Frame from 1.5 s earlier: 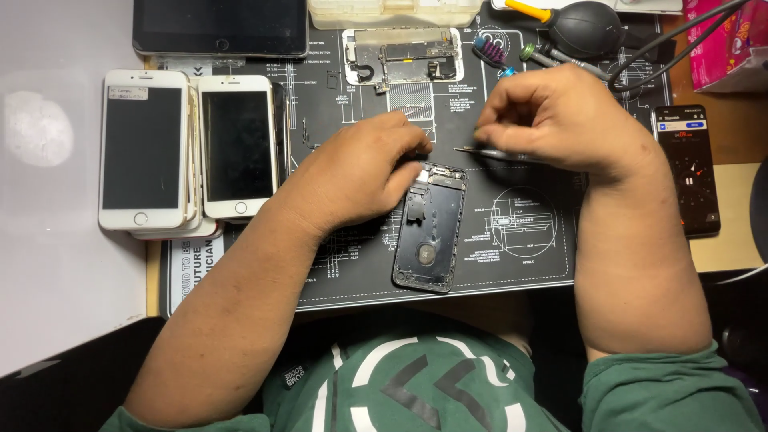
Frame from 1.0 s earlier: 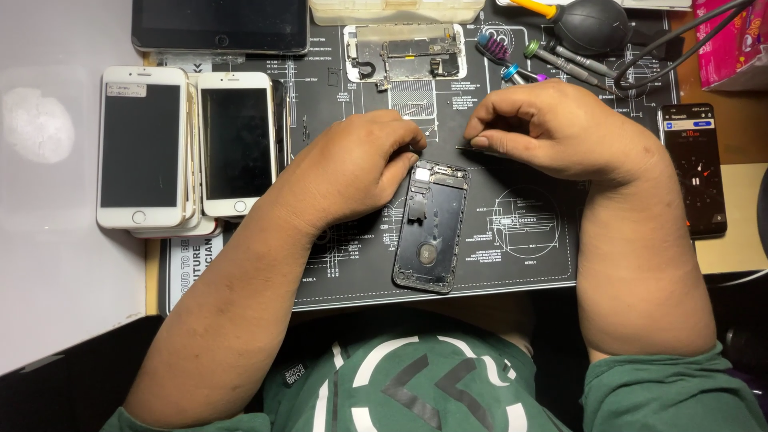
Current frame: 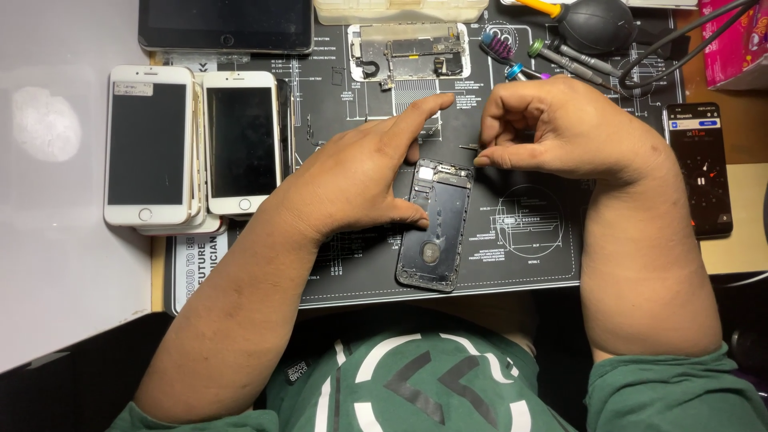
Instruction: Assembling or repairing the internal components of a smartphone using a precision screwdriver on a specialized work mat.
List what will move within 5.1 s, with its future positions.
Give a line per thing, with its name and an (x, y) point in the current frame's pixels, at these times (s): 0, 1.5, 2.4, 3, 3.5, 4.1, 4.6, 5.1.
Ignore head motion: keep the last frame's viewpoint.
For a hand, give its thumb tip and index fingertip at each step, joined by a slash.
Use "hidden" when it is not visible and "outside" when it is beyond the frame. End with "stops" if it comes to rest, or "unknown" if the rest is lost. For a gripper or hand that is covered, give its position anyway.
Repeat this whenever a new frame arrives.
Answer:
silver precision screwdriver with red cap: (473, 148) (473, 148) (490, 157) (579, 56) outside outside outside (541, 13)
left hand: (429, 233)/(451, 100) (419, 182)/(419, 166) (426, 185)/(419, 166) (426, 184)/(422, 166) (427, 189)/(419, 168) (427, 188)/(413, 171) (426, 171)/(419, 173) (387, 113)/(392, 117)
right hand: (481, 165)/(491, 147) (514, 110)/(509, 109) (498, 169)/(516, 167) (591, 23)/(567, 2) (543, 5)/outside outside outside (511, 21)/(516, 11)

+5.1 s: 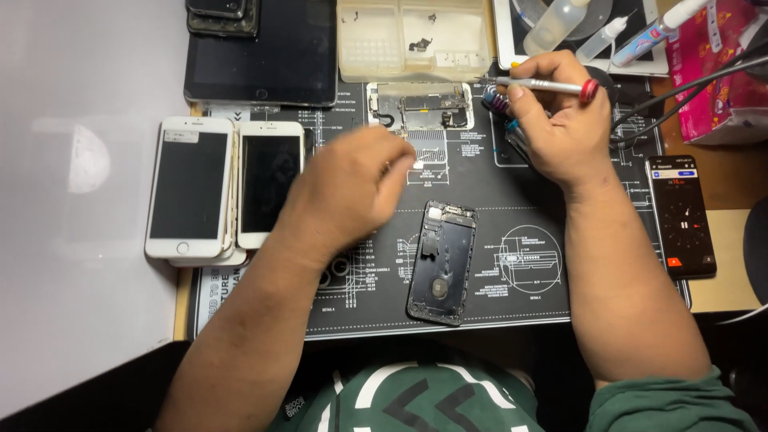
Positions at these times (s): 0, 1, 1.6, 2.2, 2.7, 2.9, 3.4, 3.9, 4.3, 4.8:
silver precision screwdriver with red cap: (540, 84) (537, 111) (532, 116) (526, 117) (511, 130) (503, 132) (502, 131) (521, 130) (519, 135) (518, 136)
left hand: (406, 161)/(410, 163) (417, 178)/(437, 158) (413, 191)/(448, 160) (397, 160)/(426, 147) (403, 156)/(422, 148) (404, 157)/(425, 149) (407, 156)/(426, 150) (444, 173)/(426, 168) (441, 169)/(426, 176) (440, 168)/(429, 175)
right hand: (514, 86)/(518, 78) (507, 113)/(516, 104) (502, 119)/(510, 108) (499, 128)/(501, 118) (485, 145)/(482, 139) (477, 148)/(480, 140) (479, 147)/(479, 139) (490, 143)/(489, 135) (490, 151)/(488, 139) (488, 152)/(486, 141)

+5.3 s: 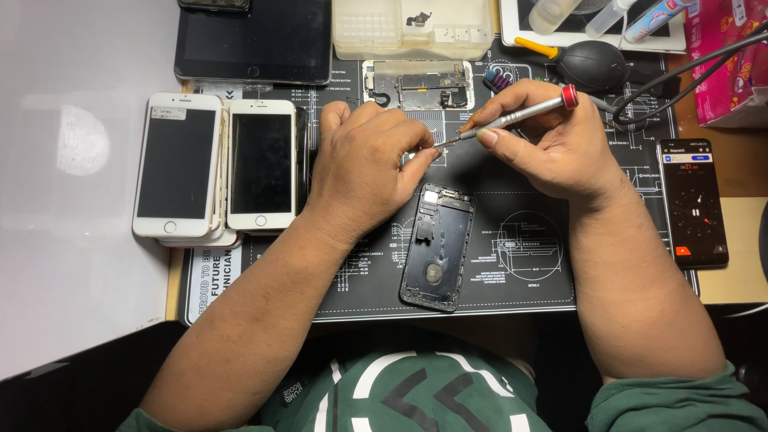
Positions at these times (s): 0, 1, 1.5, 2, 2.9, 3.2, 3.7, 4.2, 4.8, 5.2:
silver precision screwdriver with red cap: (514, 118) (513, 117) (515, 115) (533, 93) (547, 78) (556, 71) (557, 65) (570, 55) (518, 38) (534, 35)
left hand: (432, 150)/(420, 156) (434, 152)/(419, 157) (438, 159)/(425, 151) (408, 143)/(398, 150) (415, 144)/(416, 140) (427, 157)/(425, 148) (435, 167)/(431, 154) (439, 175)/(437, 162) (442, 185)/(439, 171) (441, 182)/(437, 170)
right hand: (483, 134)/(481, 122) (480, 134)/(483, 123) (483, 133)/(484, 120) (501, 106)/(503, 99) (512, 87)/(516, 84) (524, 74)/(528, 68) (532, 60)/(530, 49) (548, 53)/(545, 42) (505, 43)/(497, 19) (523, 37)/(516, 17)

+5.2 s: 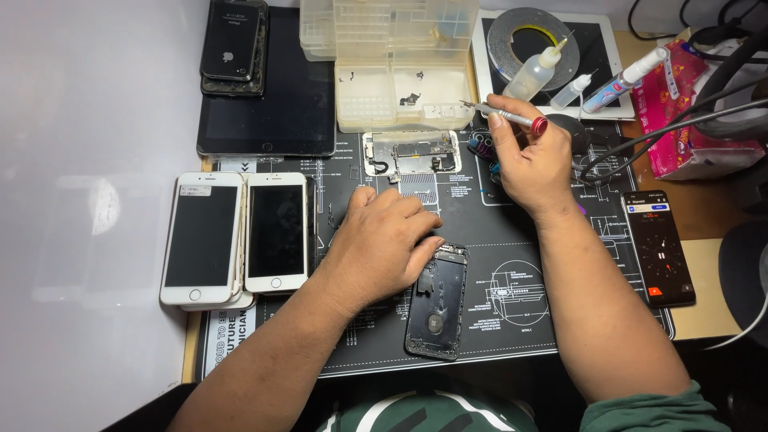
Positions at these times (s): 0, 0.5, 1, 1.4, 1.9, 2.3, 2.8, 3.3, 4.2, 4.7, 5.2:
silver precision screwdriver with red cap: (508, 115) (514, 113) (527, 131) (506, 148) (507, 151) (513, 142) (522, 140) (507, 148) (507, 157) (505, 157) (517, 160)
left hand: (437, 240)/(433, 228) (437, 239)/(432, 228) (432, 206)/(434, 189) (442, 202)/(439, 188) (435, 192)/(441, 190) (439, 212)/(445, 212) (434, 195)/(436, 188) (443, 192)/(440, 183) (436, 190)/(438, 187) (434, 192)/(436, 189) (424, 198)/(422, 200)
right hand: (499, 116)/(492, 100) (507, 113)/(499, 101) (522, 127)/(501, 131) (496, 149)/(477, 152) (500, 147)/(478, 151) (503, 143)/(486, 147) (509, 138)/(493, 143) (495, 151)/(482, 153) (488, 161)/(479, 157) (489, 158)/(479, 157) (495, 164)/(488, 167)

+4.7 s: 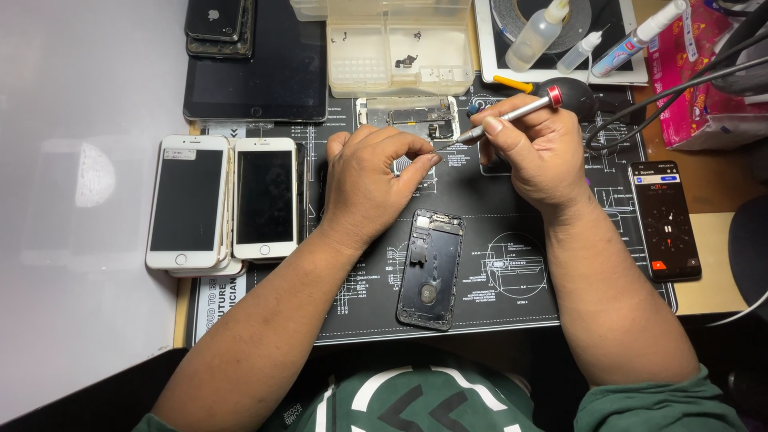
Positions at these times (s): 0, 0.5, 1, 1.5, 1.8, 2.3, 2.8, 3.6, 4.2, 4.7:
silver precision screwdriver with red cap: (504, 119) (517, 122) (472, 173) stops
left hand: (428, 157)/(431, 154) (419, 165)/(417, 167) (418, 224)/(418, 215) (419, 231)/(424, 231) (422, 233)/(421, 235) (416, 236)/(421, 237) (414, 237)/(421, 233) stops
right hand: (487, 121)/(477, 120) (493, 127)/(486, 131) (453, 178)/(454, 189) (452, 178)/(453, 188) stops

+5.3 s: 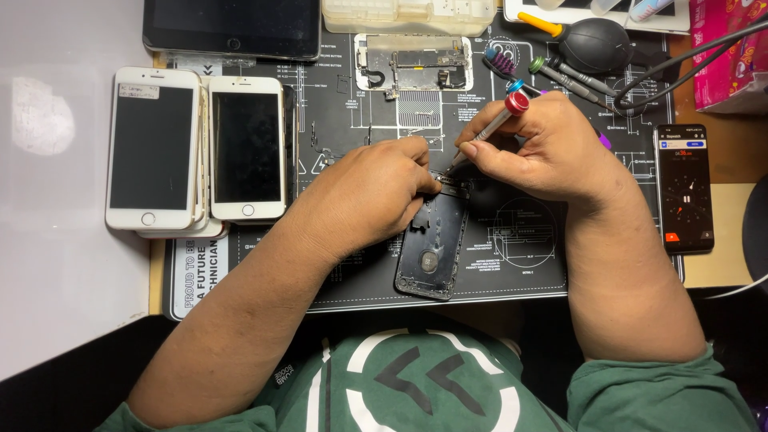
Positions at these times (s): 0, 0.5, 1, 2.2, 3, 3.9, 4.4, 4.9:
silver precision screwdriver with red cap: (486, 133) (484, 143) (484, 144) (460, 156) (453, 175) (447, 177) (476, 161) (457, 173)
left hand: (415, 199)/(427, 196) (417, 198)/(429, 195) (417, 198)/(429, 195) (421, 202)/(437, 194) (419, 197)/(435, 196) (412, 198)/(425, 204) (406, 197)/(415, 207) (408, 199)/(413, 212)
right hand: (465, 140)/(462, 145) (462, 155)/(459, 154) (463, 160)/(461, 153) (472, 165)/(448, 123) (461, 172)/(503, 154) (458, 175)/(490, 162) (469, 175)/(502, 164) (468, 168)/(498, 174)

